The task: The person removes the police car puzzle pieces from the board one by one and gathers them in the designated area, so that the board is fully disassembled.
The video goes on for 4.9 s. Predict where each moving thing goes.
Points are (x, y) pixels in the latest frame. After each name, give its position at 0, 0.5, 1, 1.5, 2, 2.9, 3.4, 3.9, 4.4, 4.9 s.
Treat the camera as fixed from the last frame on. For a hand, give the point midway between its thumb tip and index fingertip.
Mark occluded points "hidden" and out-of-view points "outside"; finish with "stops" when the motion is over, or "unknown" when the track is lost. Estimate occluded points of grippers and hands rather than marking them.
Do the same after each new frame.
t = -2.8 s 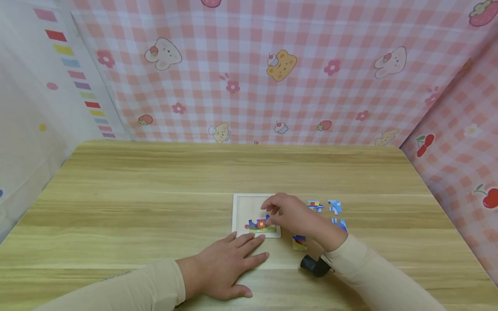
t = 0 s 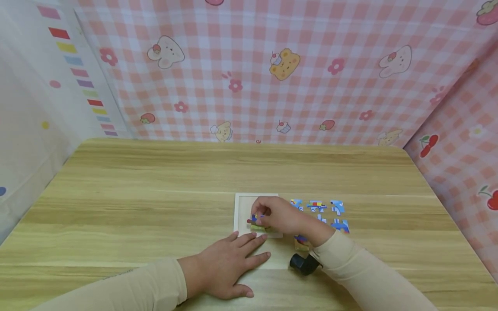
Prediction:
blue, red and green edge puzzle piece: (257, 223) (275, 214) (296, 217) (313, 228) (320, 238) (322, 244) stops
right hand: (254, 216) (271, 208) (291, 211) (307, 221) (313, 231) (316, 239) (314, 240) (314, 240) (313, 240) (310, 227)

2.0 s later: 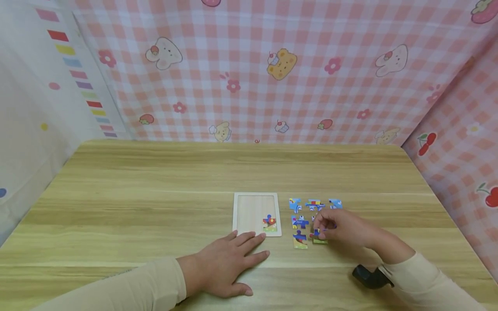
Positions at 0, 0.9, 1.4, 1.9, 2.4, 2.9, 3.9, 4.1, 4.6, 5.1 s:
right hand: (312, 230) (314, 237) (313, 239) (312, 239) (312, 239) (308, 226) (275, 214) (270, 215) (266, 219) (266, 219)

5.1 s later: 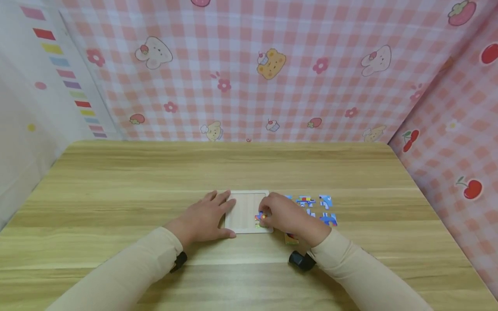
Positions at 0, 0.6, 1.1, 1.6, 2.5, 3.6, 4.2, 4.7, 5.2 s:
red and green corner puzzle piece: (261, 219) (260, 219) (265, 216) (288, 210) (323, 220) (333, 236) stops
right hand: (258, 217) (260, 215) (265, 210) (287, 205) (320, 213) (327, 228) stops

